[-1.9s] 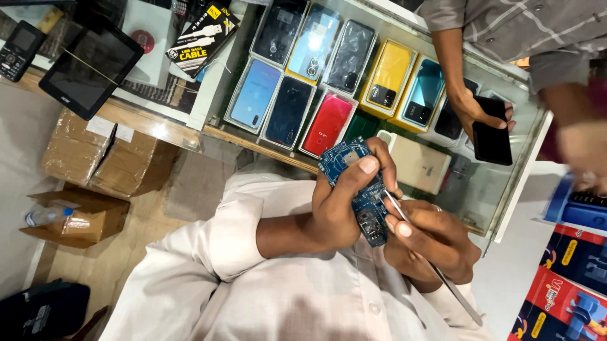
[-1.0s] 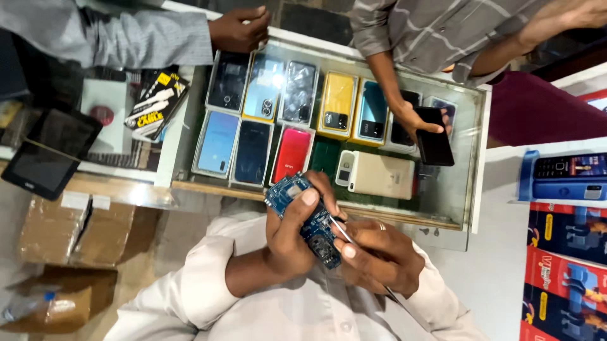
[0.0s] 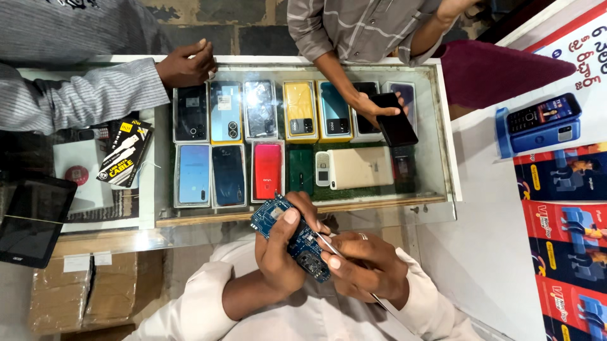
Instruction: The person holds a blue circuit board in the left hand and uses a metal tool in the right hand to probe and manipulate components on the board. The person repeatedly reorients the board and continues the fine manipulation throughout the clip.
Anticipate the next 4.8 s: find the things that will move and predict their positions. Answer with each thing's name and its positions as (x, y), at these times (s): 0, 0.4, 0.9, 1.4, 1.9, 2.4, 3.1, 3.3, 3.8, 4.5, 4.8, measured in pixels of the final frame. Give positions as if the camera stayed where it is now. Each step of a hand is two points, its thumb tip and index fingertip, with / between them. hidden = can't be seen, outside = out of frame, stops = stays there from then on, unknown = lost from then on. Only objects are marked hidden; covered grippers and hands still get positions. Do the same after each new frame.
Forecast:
blue circuit board: (294, 239) (285, 247) (276, 252) (269, 254) (252, 245) (256, 229) (275, 217) (277, 217) (274, 225) stops
metal tweezers: (364, 286) (356, 290) (351, 289) (341, 285) (322, 276) (323, 254) (333, 240) (334, 240) (333, 247) (348, 262) (353, 256)
left hand: (289, 212)/(311, 227) (281, 219)/(304, 233) (266, 226)/(292, 236) (258, 227)/(285, 235) (238, 221)/(266, 228) (243, 203)/(269, 210) (265, 190)/(289, 201) (265, 191)/(290, 201) (264, 196)/(289, 205) stops
right hand: (327, 261)/(334, 260) (322, 271)/(326, 269) (315, 273)/(318, 272) (307, 263)/(309, 268) (287, 255)/(290, 260) (290, 239)/(291, 241) (308, 232)/(311, 230) (310, 236)/(313, 231) (308, 239)/(313, 239) (312, 244)/(314, 245) (310, 252)/(317, 242)

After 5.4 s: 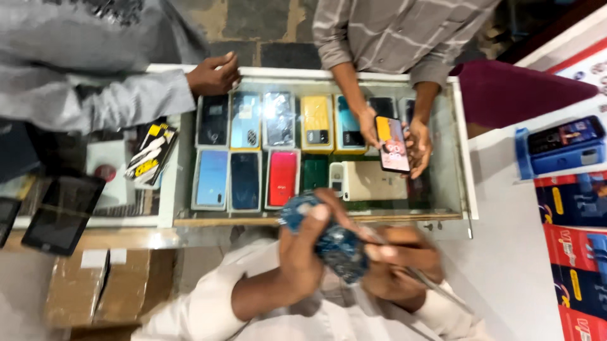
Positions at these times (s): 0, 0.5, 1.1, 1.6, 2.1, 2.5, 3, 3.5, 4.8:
blue circuit board: (326, 238) (351, 263) (328, 243) (306, 222) (314, 208) (314, 219) (337, 222) (338, 217) (305, 251)
metal tweezers: (413, 269) (473, 316) (447, 284) (415, 249) (401, 253) (381, 249) (400, 268) (411, 259) (406, 268)
left hand: (321, 206)/(341, 221) (351, 224)/(376, 249) (330, 206)/(349, 234) (306, 187)/(329, 212) (314, 175)/(329, 191) (312, 183)/(329, 204) (341, 184)/(352, 211) (336, 179)/(355, 206) (293, 215)/(321, 234)
right hand: (364, 251)/(385, 248) (414, 295)/(444, 286) (391, 256)/(397, 253) (362, 224)/(377, 221) (353, 219)/(371, 220) (337, 220)/(347, 223) (358, 228)/(370, 234) (368, 224)/(380, 224) (361, 246)/(382, 244)

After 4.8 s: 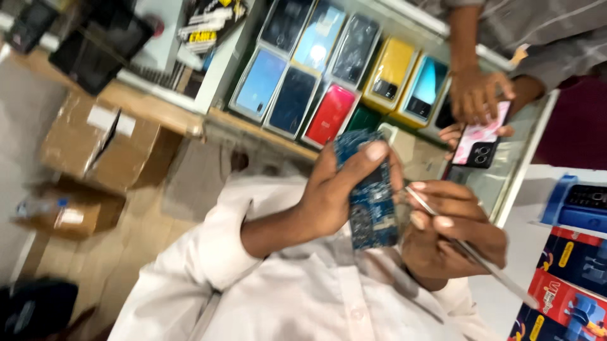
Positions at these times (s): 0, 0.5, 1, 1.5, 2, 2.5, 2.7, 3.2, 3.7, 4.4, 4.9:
blue circuit board: (368, 189) (363, 187) (386, 186) (401, 154) (400, 170) (397, 174) (397, 174) (398, 173) stops
metal tweezers: (470, 249) (500, 208) (505, 230) (495, 216) (485, 233) (478, 241) (478, 239) (476, 241) (475, 238) stops
left hand: (377, 146)/(390, 180) (375, 147)/(382, 169) (401, 146)/(407, 170) (412, 119)/(419, 148) (418, 132)/(423, 172) (416, 132)/(420, 176) (416, 132)/(421, 177) (418, 131)/(422, 176) stops
right hand: (426, 210)/(451, 217) (461, 170)/(505, 170) (454, 201)/(483, 201) (444, 187)/(471, 192) (429, 199)/(455, 200) (418, 203)/(440, 207) (417, 201)/(442, 206) (412, 200)/(438, 207) (414, 197)/(437, 203) stops

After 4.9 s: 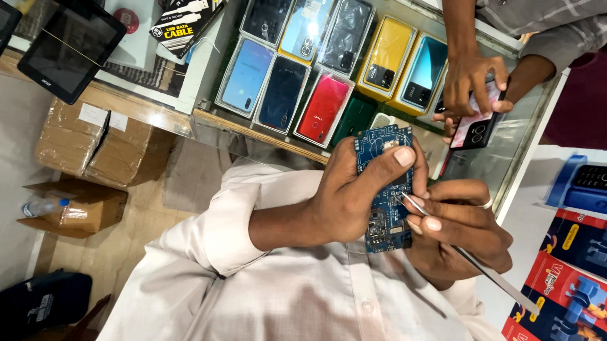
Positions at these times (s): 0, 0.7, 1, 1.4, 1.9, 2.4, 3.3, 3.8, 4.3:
blue circuit board: (387, 189) (390, 189) (390, 189) (389, 193) (384, 200) (387, 209) (380, 213) (385, 212) (392, 205)
metal tweezers: (469, 255) (473, 250) (477, 248) (474, 255) (468, 260) (469, 270) (464, 268) (466, 272) (479, 285)
left hand: (408, 148)/(411, 192) (411, 146)/(413, 191) (412, 146)/(419, 183) (411, 154)/(415, 192) (408, 161)/(412, 199) (412, 170)/(414, 209) (401, 175)/(406, 210) (409, 175)/(412, 210) (417, 167)/(417, 204)
right hand: (408, 210)/(432, 220) (414, 212)/(440, 218) (423, 215)/(447, 217) (412, 214)/(435, 219) (406, 217)/(428, 223) (411, 228)/(433, 232) (406, 231)/(433, 233) (408, 225)/(428, 233) (445, 246)/(464, 248)

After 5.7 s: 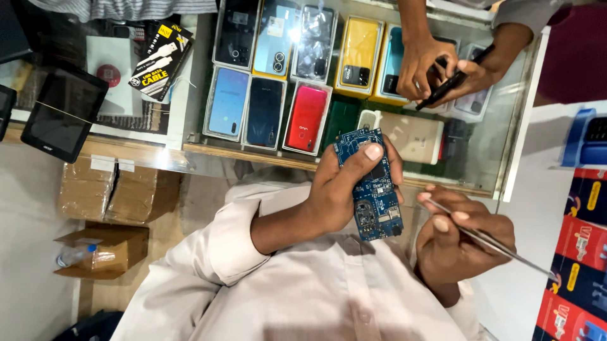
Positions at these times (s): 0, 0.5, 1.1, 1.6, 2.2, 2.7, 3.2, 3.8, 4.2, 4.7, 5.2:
blue circuit board: (370, 185) (369, 204) (362, 205) (343, 217) (350, 214) (260, 191) (258, 151) (241, 154) (262, 170) (320, 201) (332, 181)
metal tweezers: (489, 240) (438, 273) (432, 269) (420, 273) (431, 280) (395, 197) (375, 185) (337, 133) (333, 173) (382, 201) (406, 163)
left hand: (376, 144)/(392, 173) (378, 169)/(395, 197) (367, 168)/(387, 199) (345, 180)/(369, 208) (347, 176)/(369, 199) (256, 164)/(264, 167) (250, 123)/(263, 132) (250, 129)/(256, 136) (281, 153)/(283, 157) (336, 183)/(339, 181) (354, 168)/(352, 165)
right hand: (444, 213)/(464, 214) (392, 217)/(415, 231) (384, 220)/(404, 230) (370, 223)/(388, 236) (387, 229)/(404, 236) (364, 202)/(365, 198) (372, 192)/(369, 188) (302, 140)/(308, 135) (304, 154)/(308, 148) (348, 184)/(356, 182) (364, 160)/(367, 155)

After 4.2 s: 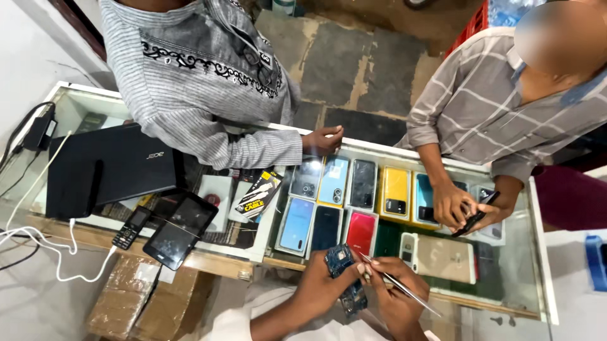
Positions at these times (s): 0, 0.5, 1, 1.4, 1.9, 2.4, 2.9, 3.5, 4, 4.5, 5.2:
blue circuit board: (346, 279) (392, 311) (403, 292) (360, 272) (350, 261) (332, 263) (357, 260) (357, 267) hidden hidden (328, 309)
metal tweezers: (399, 285) (447, 313) (457, 278) (421, 262) (407, 258) (408, 261) (434, 265) (448, 249) (386, 237) (373, 215) (415, 234)
left hand: (362, 266)/(362, 270) (405, 294)/(405, 293) (420, 280)/(417, 278) (378, 260)/(379, 261) (362, 252)/(361, 252) (341, 246)/(342, 247) (363, 239)/(367, 244) (366, 250)/(365, 255) (371, 282)/(364, 272) (351, 332)/(352, 322) (345, 336)/(349, 323)
right hand: (372, 268)/(376, 263) (413, 296)/(421, 293) (421, 275)/(423, 270) (384, 259)/(387, 254) (372, 252)/(374, 247) (373, 253)/(377, 248) (400, 256)/(404, 251) (413, 249)/(433, 230) (377, 267)/(368, 241) (365, 250)/(354, 227) (373, 252)/(381, 233)

